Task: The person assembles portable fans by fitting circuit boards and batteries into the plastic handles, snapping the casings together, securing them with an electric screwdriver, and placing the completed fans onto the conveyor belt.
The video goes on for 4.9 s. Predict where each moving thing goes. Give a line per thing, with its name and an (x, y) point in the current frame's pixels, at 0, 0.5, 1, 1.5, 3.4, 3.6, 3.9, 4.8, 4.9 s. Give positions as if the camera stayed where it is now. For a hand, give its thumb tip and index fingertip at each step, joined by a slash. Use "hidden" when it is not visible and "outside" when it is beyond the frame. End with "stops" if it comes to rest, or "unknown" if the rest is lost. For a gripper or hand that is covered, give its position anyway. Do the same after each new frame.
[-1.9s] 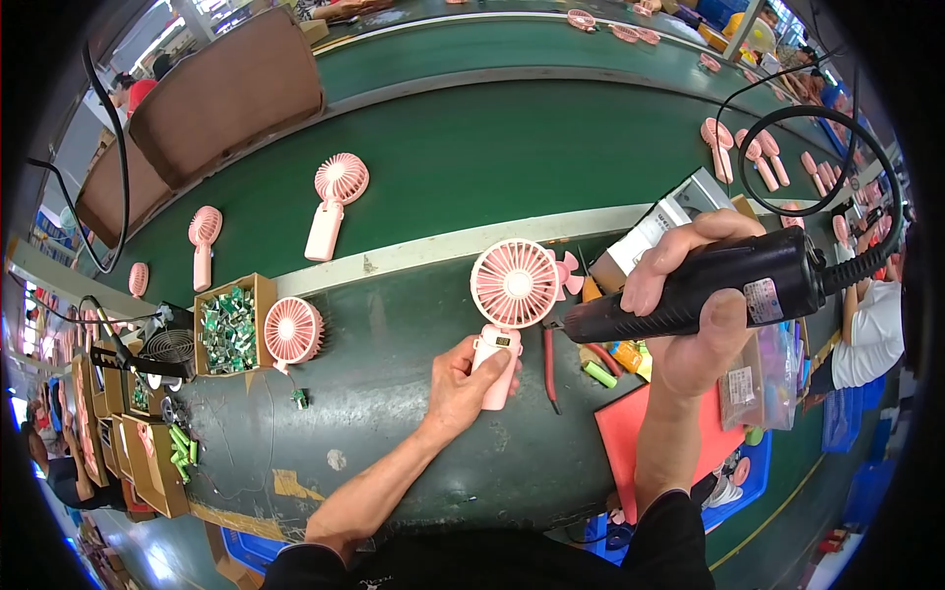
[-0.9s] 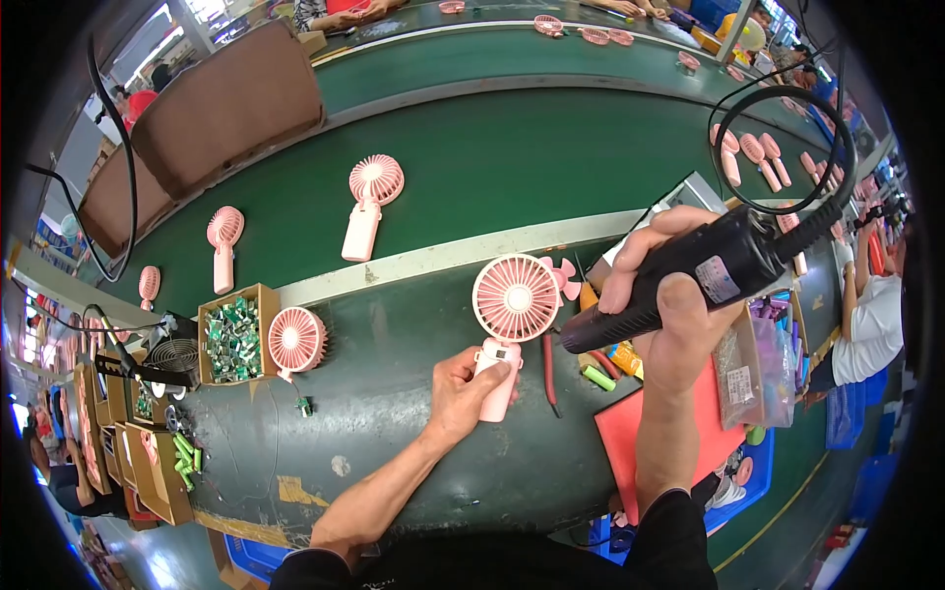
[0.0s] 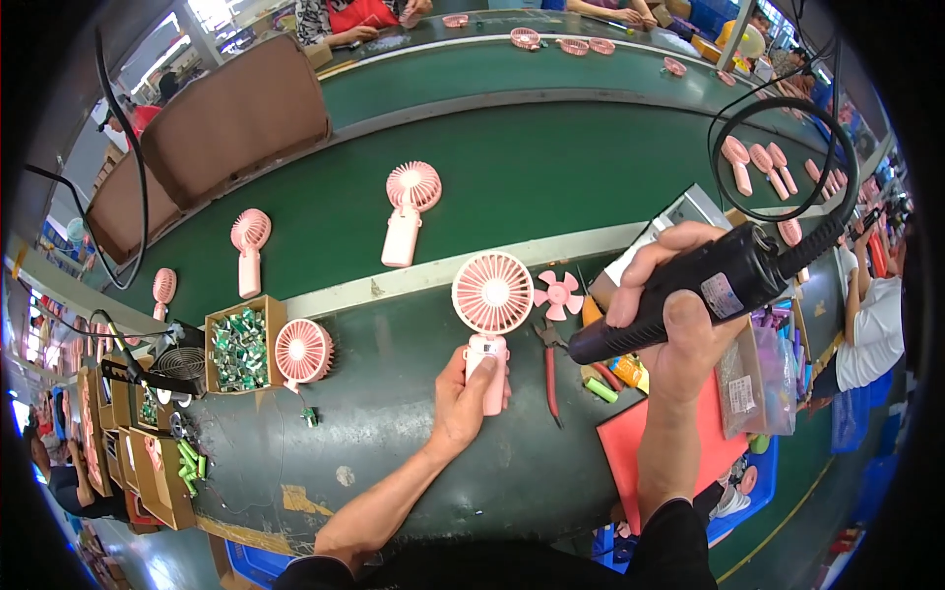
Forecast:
black electric screwdriver: (682, 295) (692, 294) (701, 292) (702, 294) (814, 300) (816, 243) (805, 257) (689, 271) (662, 273)
pink handheld fan: (489, 326) (492, 325) (496, 328) (496, 323) (496, 169) (577, 158) stops
pink handheld fan: (408, 211) (408, 211) (408, 211) (408, 211) (408, 211) (425, 226) (461, 259) (543, 336) (541, 334)
left hand: (491, 358)/(500, 356) (484, 355)/(496, 350) (486, 355)/(496, 352) (488, 354)/(494, 348) (520, 210)/(503, 196) (541, 195)/(533, 178) (583, 226)/(575, 209) (495, 364)/(491, 340) (493, 365)/(489, 343)
right hand: (648, 294)/(674, 238) (666, 286)/(688, 228) (675, 284)/(701, 228) (675, 282)/(703, 226) (797, 280)/(801, 249) (824, 283)/(808, 219) (825, 286)/(795, 226) (717, 203)/(655, 214) (691, 192)/(629, 217)

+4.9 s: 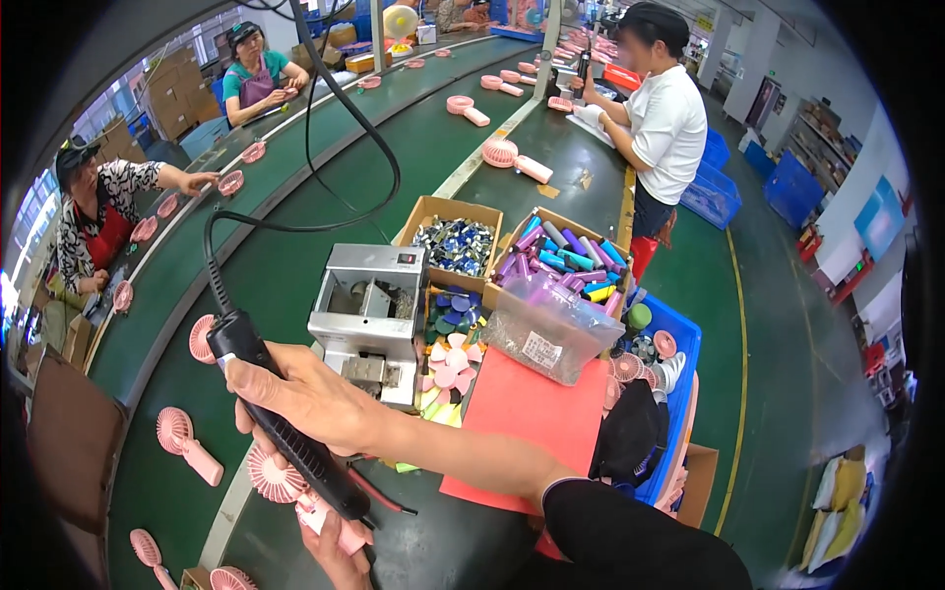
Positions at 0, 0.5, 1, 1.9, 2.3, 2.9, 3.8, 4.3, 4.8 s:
black electric screwdriver: (288, 416) (273, 465) (262, 429) (318, 351) (277, 472) (268, 488) (286, 508) (305, 498) (297, 522)
pink handheld fan: (300, 494) (320, 520) (331, 492) (377, 457) (389, 446) (392, 440) (400, 388) (403, 376) (410, 373)
left hand: (329, 513)/(316, 497) (335, 516)/(317, 493) (356, 508)/(331, 489) (366, 504)/(344, 486) (372, 508)/(351, 487) (371, 512)/(349, 487) (359, 508)/(343, 473) (361, 511)/(353, 485) (365, 513)/(360, 484)
right hand: (228, 360)/(245, 390) (213, 425)/(216, 452) (242, 438)/(228, 415) (298, 337)/(290, 295) (306, 485)/(248, 396) (277, 515)/(245, 419) (283, 516)/(241, 441) (294, 507)/(268, 439) (294, 536)/(258, 466)

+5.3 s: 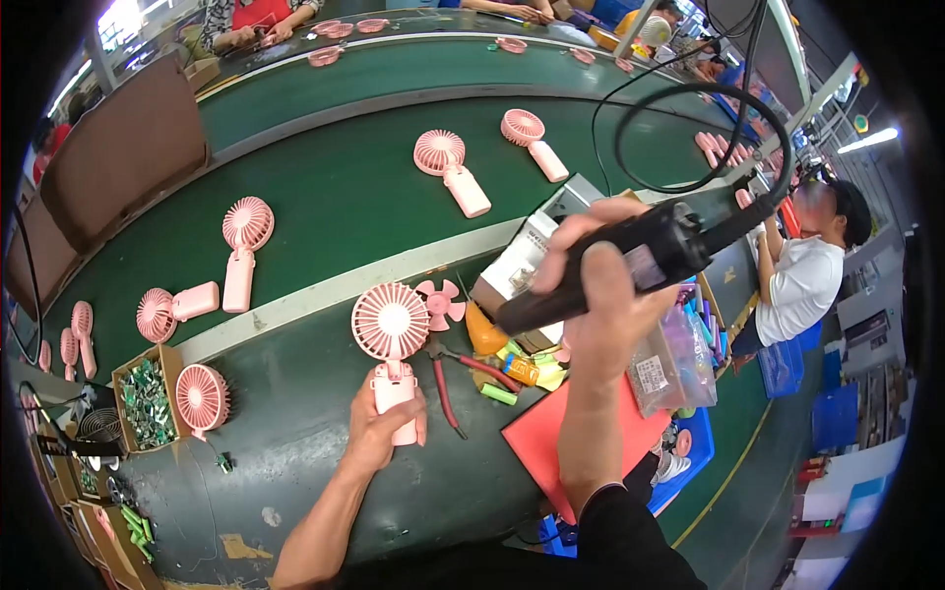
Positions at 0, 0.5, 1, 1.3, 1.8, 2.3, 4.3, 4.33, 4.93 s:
black electric screwdriver: (605, 270) (593, 246) (490, 311) (481, 318) (453, 326) (439, 342) (523, 289) (523, 289) (511, 311)
pink handheld fan: (393, 357) (378, 363) (364, 364) (364, 363) (355, 369) (353, 370) (436, 182) stops
pink handheld fan: (176, 308) (176, 308) (176, 308) (176, 308) (176, 308) (176, 308) (295, 256) (296, 256) (309, 472)
left hand: (420, 403)/(411, 376) (409, 405)/(398, 375) (408, 396)/(398, 369) (411, 395)/(399, 369) (412, 394)/(402, 369) (409, 395)/(401, 369) (365, 251)/(361, 239) (366, 248)/(363, 235) (384, 456)/(383, 442)
right hand: (573, 245)/(599, 212) (579, 202)/(581, 187) (472, 308)/(480, 236) (471, 320)/(479, 236) (417, 328)/(443, 260) (417, 340)/(431, 269) (592, 221)/(562, 195) (589, 220)/(560, 195) (561, 250)/(526, 211)

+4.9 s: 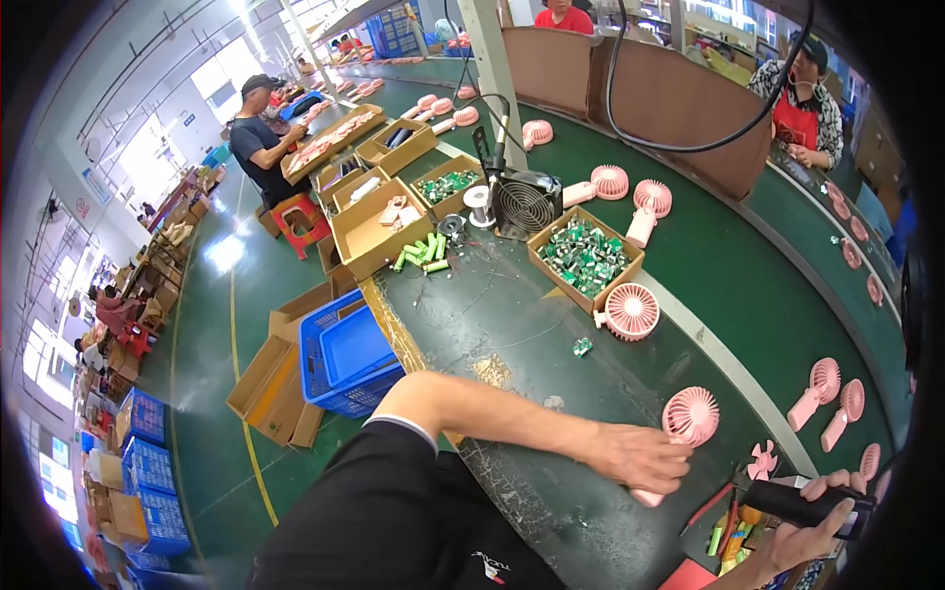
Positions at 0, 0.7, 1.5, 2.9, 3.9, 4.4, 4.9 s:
black electric screwdriver: (805, 504) (806, 520) (780, 493) (694, 458) stops
pink handheld fan: (678, 440) (640, 427) (599, 418) stops
left hand: (650, 483)/(671, 479) (619, 459)/(640, 428) (578, 435)/(597, 408) stops
right hand: (848, 499)/(855, 469) (848, 515)/(861, 478) (813, 471)/(825, 448) (704, 412)/(704, 414) (701, 424)/(705, 422) stops

